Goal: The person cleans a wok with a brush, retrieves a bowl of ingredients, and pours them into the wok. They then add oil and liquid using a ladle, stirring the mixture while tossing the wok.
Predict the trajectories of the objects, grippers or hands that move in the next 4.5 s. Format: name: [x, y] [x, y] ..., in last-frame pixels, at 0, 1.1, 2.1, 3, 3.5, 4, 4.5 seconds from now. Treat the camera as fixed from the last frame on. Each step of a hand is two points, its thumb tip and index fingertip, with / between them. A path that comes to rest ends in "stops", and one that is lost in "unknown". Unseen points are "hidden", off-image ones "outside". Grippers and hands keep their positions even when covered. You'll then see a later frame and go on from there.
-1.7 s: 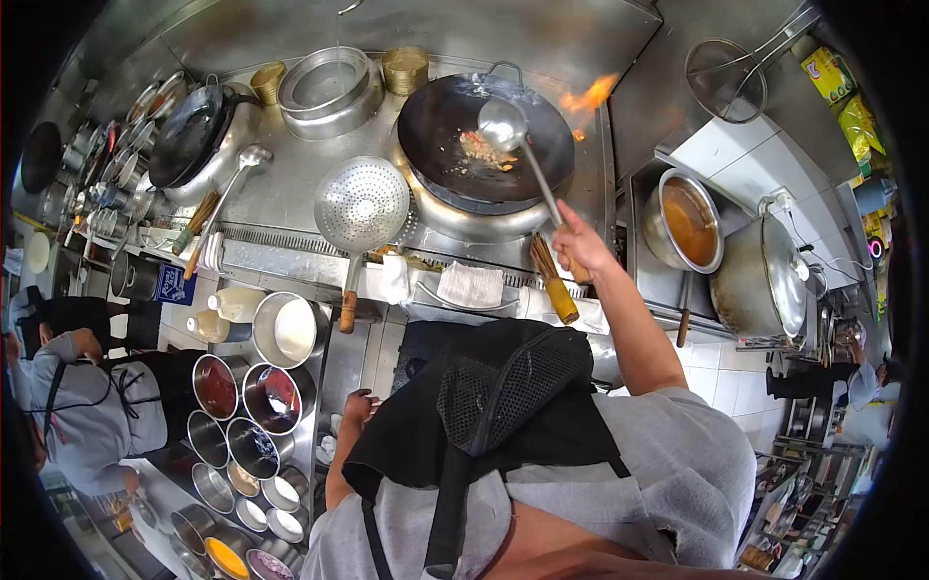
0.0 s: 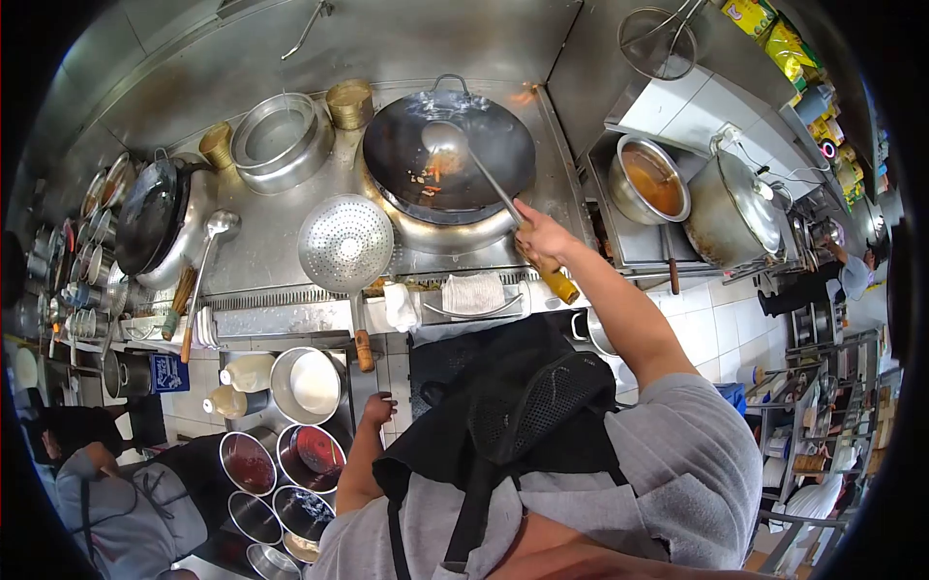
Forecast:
long steel ladle with wooden handle: [486, 177] [547, 184] [516, 163] [514, 176] [512, 177] [503, 183] [498, 166]
left hand: [393, 401]/[394, 392] [430, 423]/[422, 416] [417, 430]/[413, 420] [416, 421]/[413, 408] [420, 426]/[416, 413] [410, 428]/[408, 416] [396, 427]/[392, 413]
right hand: [520, 234]/[520, 200] [622, 228]/[594, 198] [558, 230]/[550, 188] [546, 230]/[537, 196] [544, 228]/[534, 198] [542, 225]/[532, 199] [529, 229]/[524, 196]

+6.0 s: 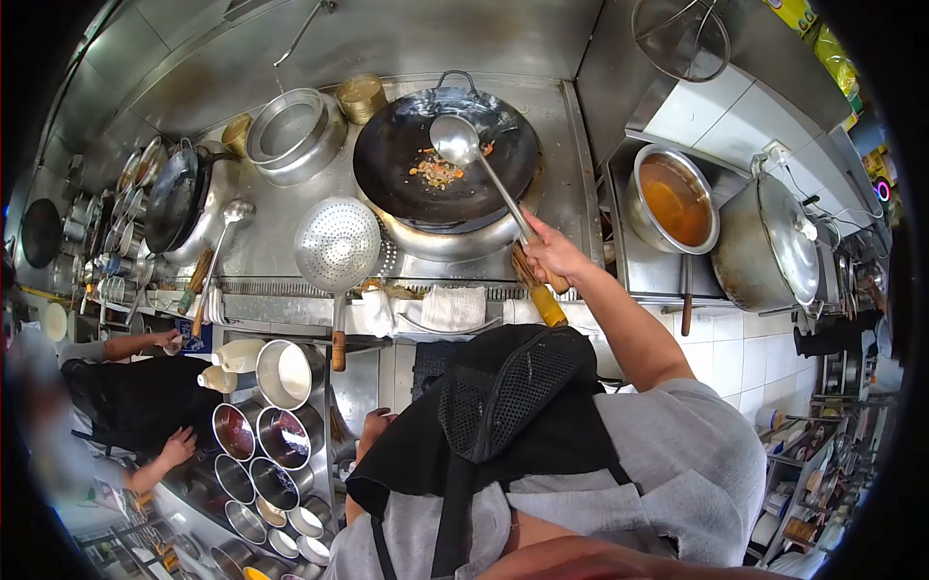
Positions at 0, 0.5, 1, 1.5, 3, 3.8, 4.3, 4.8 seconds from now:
long steel ladle with wooden handle: [493, 178] [506, 162] [479, 167] [474, 150] hidden hidden [472, 221] [518, 236]
left hand: [388, 415]/[388, 402] [385, 408]/[388, 395] [364, 412]/[368, 400] [375, 407]/[381, 393] outside unknown
right hand: [525, 248]/[524, 211] [530, 228]/[533, 191] [501, 225]/[508, 190] [499, 217]/[501, 178] [445, 347]/[418, 319] [433, 378]/[403, 349] [498, 259]/[480, 223] [589, 305]/[574, 262]

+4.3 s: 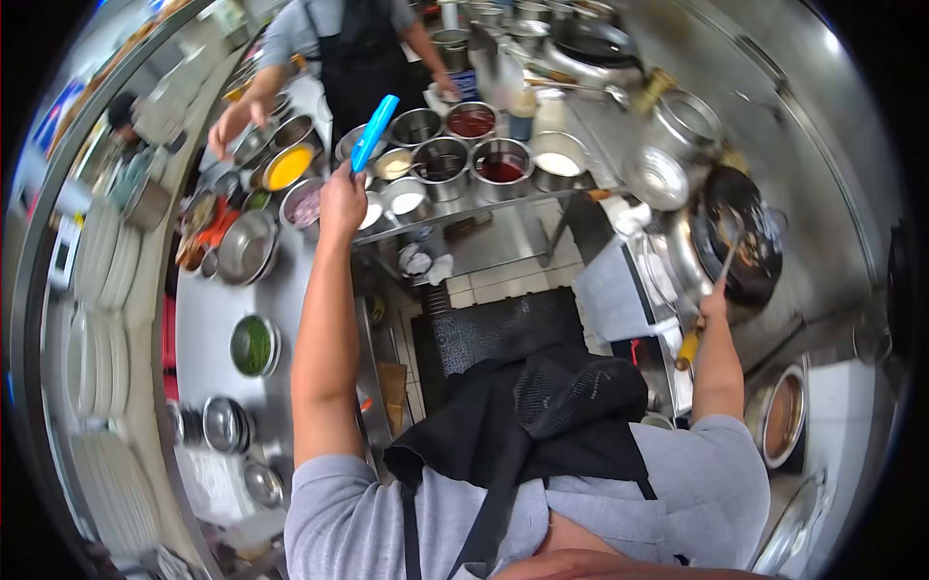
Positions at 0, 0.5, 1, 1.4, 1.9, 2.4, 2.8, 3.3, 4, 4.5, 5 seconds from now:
long steel ladle with wooden handle: [726, 265] [753, 283] [784, 273] [749, 227] [765, 256] [752, 260] [764, 262] [762, 262] [764, 252] [771, 262] [753, 237]
blue long-nozzle lighter: [369, 142] [392, 83] [470, 15] [703, 36] stops
left hand: [356, 172]/[349, 162] [364, 102]/[368, 99] [393, 38]/[389, 38] [554, 107]/[554, 98] [666, 214]/[675, 212] [667, 212]/[672, 214] [656, 256]/[659, 259] [536, 264]/[535, 267] [761, 251]/[764, 257] [698, 135]/[706, 151] [597, 246]/[601, 251]
right hand: [708, 298]/[726, 273] [733, 357]/[754, 328] [760, 312]/[778, 297] [735, 293]/[750, 273] [737, 288]/[758, 278] [735, 322]/[753, 299] [744, 303]/[761, 292] [748, 296]/[759, 289] [752, 309]/[767, 286] [741, 301]/[761, 289] [732, 254]/[747, 260]

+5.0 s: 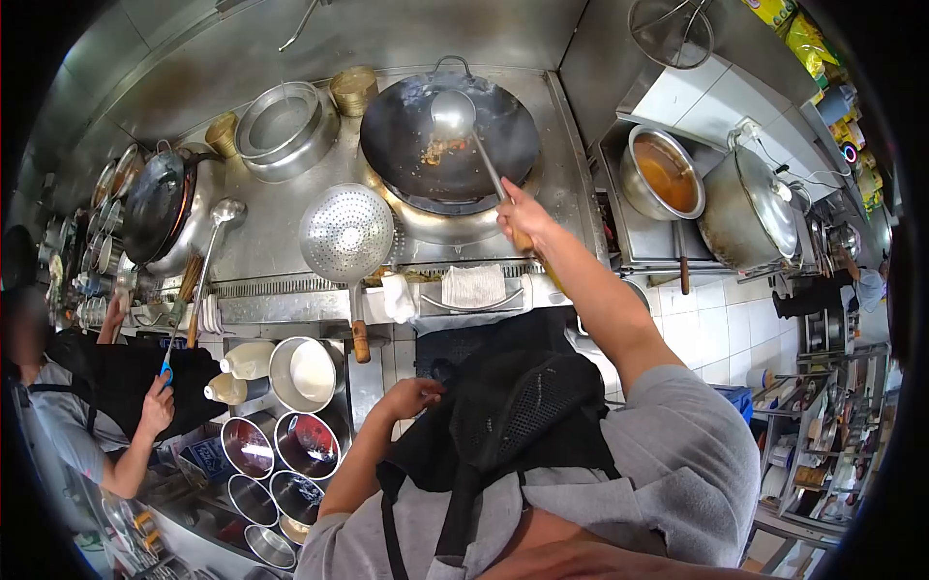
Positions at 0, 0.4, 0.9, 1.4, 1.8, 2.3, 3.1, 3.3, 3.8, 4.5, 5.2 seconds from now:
long steel ladle with wooden handle: [483, 157] [491, 152] [505, 153] [514, 157] [506, 157] [521, 160] [509, 166] [523, 170] [505, 146] [499, 157] [510, 148]
left hand: [435, 394]/[439, 385] [436, 397]/[439, 390] [428, 395]/[432, 390] [421, 394]/[424, 390] [417, 388]/[422, 385] [422, 393]/[426, 389] [420, 387]/[424, 383] [414, 385]/[419, 380] [411, 390]/[418, 384] stops
right hand: [498, 210]/[505, 176] [510, 210]/[515, 175] [538, 216]/[532, 180] [582, 221]/[561, 182] [565, 213]/[546, 176] [591, 229]/[570, 190] [570, 229]/[550, 190] [589, 232]/[568, 192] [540, 206]/[535, 173] stops

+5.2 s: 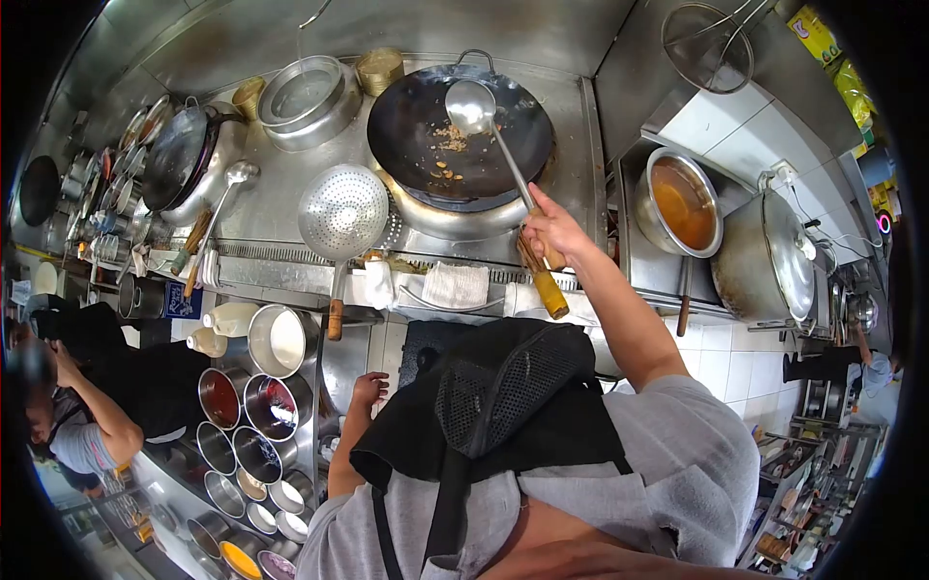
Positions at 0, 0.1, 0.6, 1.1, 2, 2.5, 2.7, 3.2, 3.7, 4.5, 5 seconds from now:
long steel ladle with wooden handle: [505, 151] [501, 159] [485, 153] [486, 153] [512, 149] [504, 134] [498, 148] [494, 141] [496, 150] [500, 147] [492, 155]
right hand: [524, 217]/[530, 185] [523, 218]/[528, 187] [506, 210]/[511, 177] [516, 220]/[518, 187] [529, 212]/[537, 179] [520, 204]/[526, 165] [514, 204]/[521, 170] [509, 193]/[515, 163] [523, 213]/[525, 179] stops

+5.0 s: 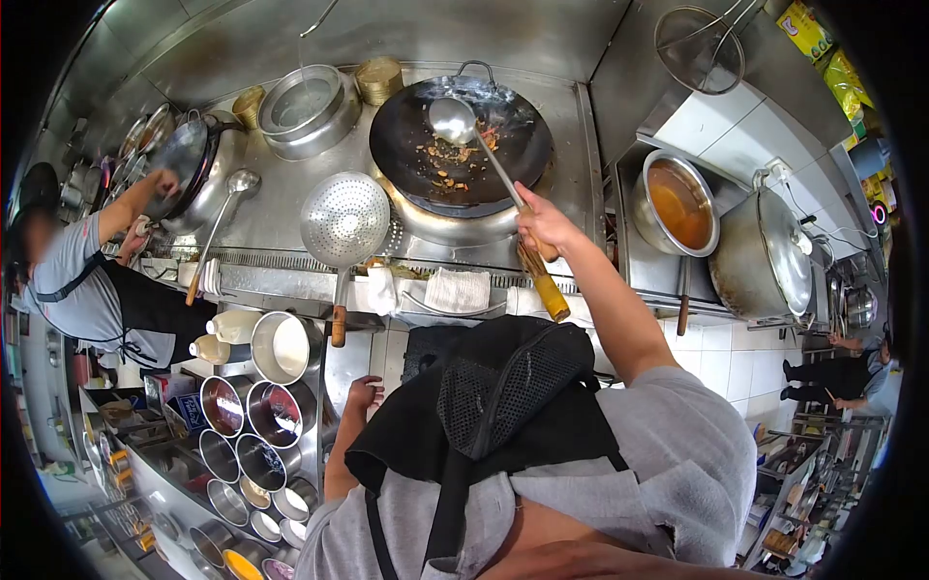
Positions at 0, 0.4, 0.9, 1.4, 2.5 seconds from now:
long steel ladle with wooden handle: [492, 161] [505, 169] [515, 148] [530, 141] [476, 176]
right hand: [517, 218]/[518, 183] [531, 230]/[531, 197] [536, 221]/[541, 184] [541, 214]/[549, 177] [523, 254]/[523, 212]

